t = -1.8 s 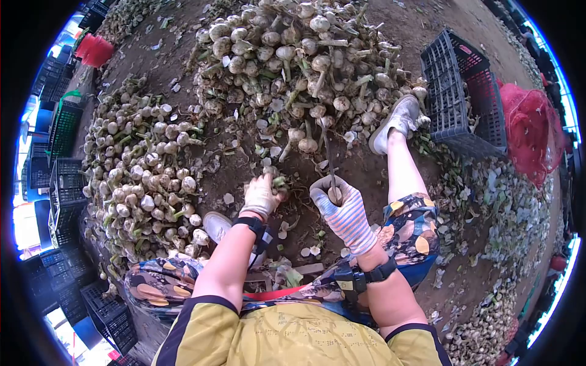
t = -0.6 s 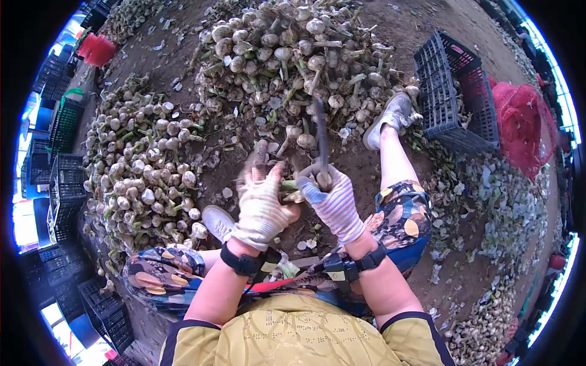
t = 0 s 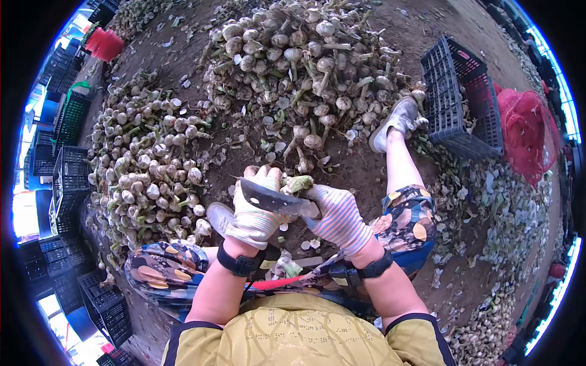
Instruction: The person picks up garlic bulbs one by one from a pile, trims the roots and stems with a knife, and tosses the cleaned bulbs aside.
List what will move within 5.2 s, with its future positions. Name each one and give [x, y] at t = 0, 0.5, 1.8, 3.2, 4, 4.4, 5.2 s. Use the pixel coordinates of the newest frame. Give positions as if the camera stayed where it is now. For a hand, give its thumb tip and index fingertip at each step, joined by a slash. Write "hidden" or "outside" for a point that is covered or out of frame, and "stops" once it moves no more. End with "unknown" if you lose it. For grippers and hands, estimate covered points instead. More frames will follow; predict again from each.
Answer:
curved knife: [279, 201] [325, 145] [278, 208] [302, 172] [276, 225] [310, 207] [338, 147]
garlic bulb: [275, 186] [279, 195] [275, 186] [288, 168] [279, 201] [284, 219] hidden
left hand: [287, 199]/[279, 179] [285, 198]/[277, 176] [290, 218]/[283, 177] [303, 194]/[298, 160] [293, 236]/[285, 187] [303, 243]/[293, 209] [175, 170]/[176, 163]
right hand: [301, 212]/[306, 195] [321, 170]/[304, 180] [303, 216]/[304, 197] [319, 193]/[324, 186] [303, 230]/[302, 211] [311, 203]/[311, 195] [323, 178]/[325, 180]

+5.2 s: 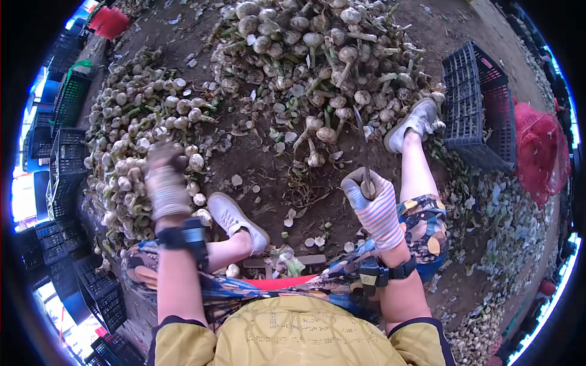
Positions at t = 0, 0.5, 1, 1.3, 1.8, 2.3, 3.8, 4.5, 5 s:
curved knife: [363, 151] [341, 155] [306, 214] [337, 161] [336, 181] [372, 148] [320, 173] [356, 160] [383, 145]
garlic bulb: [316, 159] [318, 156] [309, 196] [311, 256] [290, 211] hidden hidden hidden hidden
garlic bulb: [313, 124] [313, 124] [313, 124] [313, 124] [313, 124] [313, 124] [295, 245] [148, 180] hidden
left hand: [176, 162]/[176, 154] [320, 168]/[317, 149] [310, 228]/[309, 182] [314, 268]/[325, 229] [250, 193]/[261, 174] [253, 124]/[252, 115] [318, 249]/[317, 212] [147, 175]/[151, 148] [316, 147]/[327, 127]
right hand: [344, 184]/[345, 186] [346, 180]/[350, 177] [323, 215]/[327, 203] [342, 183]/[345, 180] [312, 207]/[313, 206] [339, 182]/[337, 184] [334, 188]/[335, 186] [332, 191]/[332, 194] [348, 168]/[347, 170]

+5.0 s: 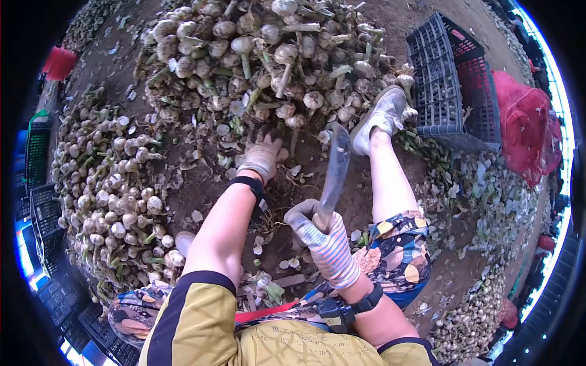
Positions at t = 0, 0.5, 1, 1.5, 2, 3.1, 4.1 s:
curved knife: [334, 178] [248, 244] [267, 227] [295, 228] [363, 193] [248, 260] [260, 224]
garlic bulb: [277, 154] [246, 235] [247, 306] [209, 298] hidden hidden hidden
garlic bulb: [295, 120] [295, 120] [295, 120] [295, 120] [295, 120] [231, 266] [154, 262]
left hand: [269, 168]/[278, 141] [268, 265]/[255, 226] [271, 335]/[268, 285] [172, 267]/[191, 264] [141, 194]/[137, 183] [266, 302]/[249, 246] [182, 277]/[181, 234]
right hand: [292, 218]/[292, 219] [274, 264]/[278, 246] [286, 246]/[291, 237] [262, 264]/[264, 259] [309, 224]/[304, 229] [276, 277]/[277, 256] [257, 262]/[262, 262]

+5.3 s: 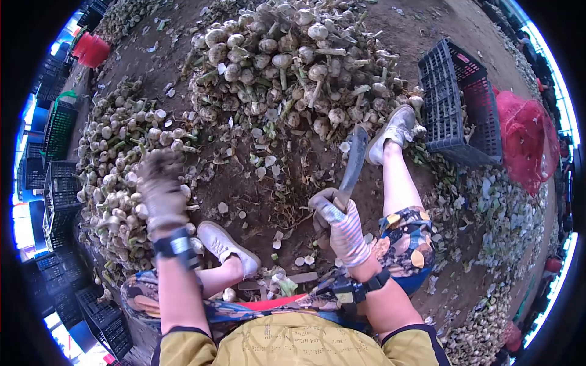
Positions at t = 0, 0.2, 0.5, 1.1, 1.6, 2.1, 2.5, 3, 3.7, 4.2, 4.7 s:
curved knife: [353, 169] [357, 165] [360, 162] [289, 198] [286, 252] [298, 194] [313, 189] [349, 169] [333, 171] [327, 159] [280, 250]
garlic bulb: [298, 92] [298, 92] [297, 98] [279, 202] [285, 238] [267, 308] [224, 218] hidden hidden hidden hidden
garlic bulb: hidden hidden hidden hidden hidden hidden hidden hidden [277, 106] [282, 142] [270, 223]
left hand: [157, 170]/[158, 157] [283, 121]/[280, 115] [286, 123]/[281, 117] [293, 233]/[285, 180] [294, 272]/[286, 219] [264, 333]/[292, 283] [202, 214]/[220, 181] [91, 218]/[99, 194] [292, 113]/[264, 117] [279, 184]/[282, 152] [282, 252]/[280, 218]
right hand: [317, 201]/[315, 205] [319, 194]/[317, 200] [322, 189]/[322, 188] [304, 227]/[305, 214] [303, 240]/[306, 231] [312, 213]/[315, 210] [296, 226]/[298, 229] [316, 205]/[314, 211] [306, 202]/[306, 202] [327, 188]/[332, 186] [312, 254]/[310, 239]

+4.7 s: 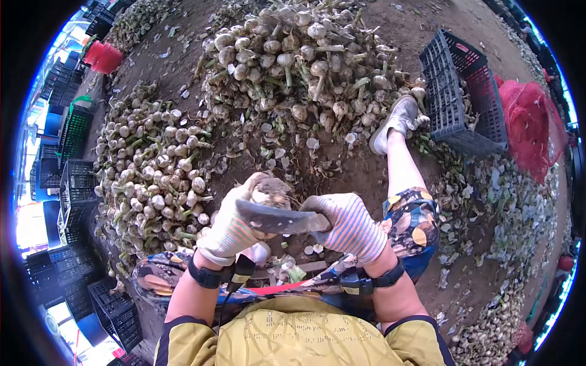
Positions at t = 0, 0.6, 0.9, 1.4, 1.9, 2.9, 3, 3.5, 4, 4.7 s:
curved knife: [280, 220] [313, 175] [321, 216] [289, 218] [285, 244] [296, 177] [302, 171] [365, 139] [355, 143] [313, 168]
garlic bulb: [271, 194] [294, 211] [293, 218] [267, 205] [280, 226] [234, 221] [191, 222] hidden hidden hidden
garlic bulb: [299, 112] [299, 112] [299, 112] [299, 112] [299, 112] [299, 112] [299, 112] [298, 109] [293, 169] [224, 182]
left hand: [282, 221]/[280, 189] [308, 227]/[301, 193] [298, 224]/[303, 223] [289, 231]/[278, 197] [294, 261]/[295, 222] [212, 197]/[221, 216] [167, 205]/[181, 199] [297, 105]/[293, 100] [286, 155]/[296, 157] [248, 200]/[250, 176]
right hand: [310, 225]/[307, 209] [300, 240]/[294, 193] [301, 244]/[301, 209] [306, 231]/[305, 216] [302, 237]/[297, 221] [287, 211]/[288, 208] [294, 206]/[295, 206] [327, 165]/[321, 168] [324, 171]/[321, 170] [304, 199]/[307, 197]

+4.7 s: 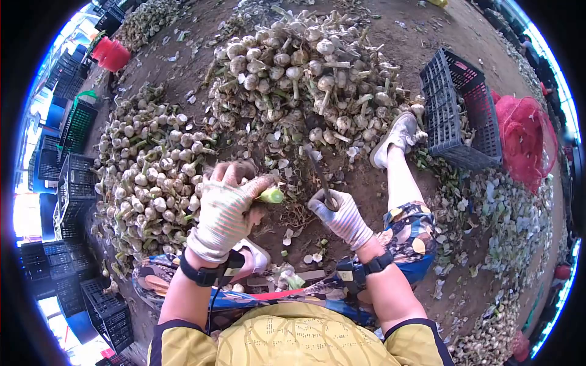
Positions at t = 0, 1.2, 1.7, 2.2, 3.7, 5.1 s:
curved knife: [320, 178] [280, 234] [304, 187] [371, 157] [316, 182] [369, 158]
garlic bulb: [238, 186] [286, 207] [276, 243] hidden hidden hidden
garlic bulb: [316, 135] [316, 135] [316, 135] [316, 135] [307, 179] hidden
left hand: [261, 204]/[265, 181] [301, 240]/[290, 199] [290, 262]/[284, 220] [252, 150]/[254, 142] [291, 195]/[287, 173] [142, 179]/[146, 176]
right hand: [310, 206]/[313, 205] [307, 238]/[308, 224] [314, 207]/[316, 204] [340, 182]/[341, 183] [313, 215]/[313, 214] [342, 186]/[344, 189]

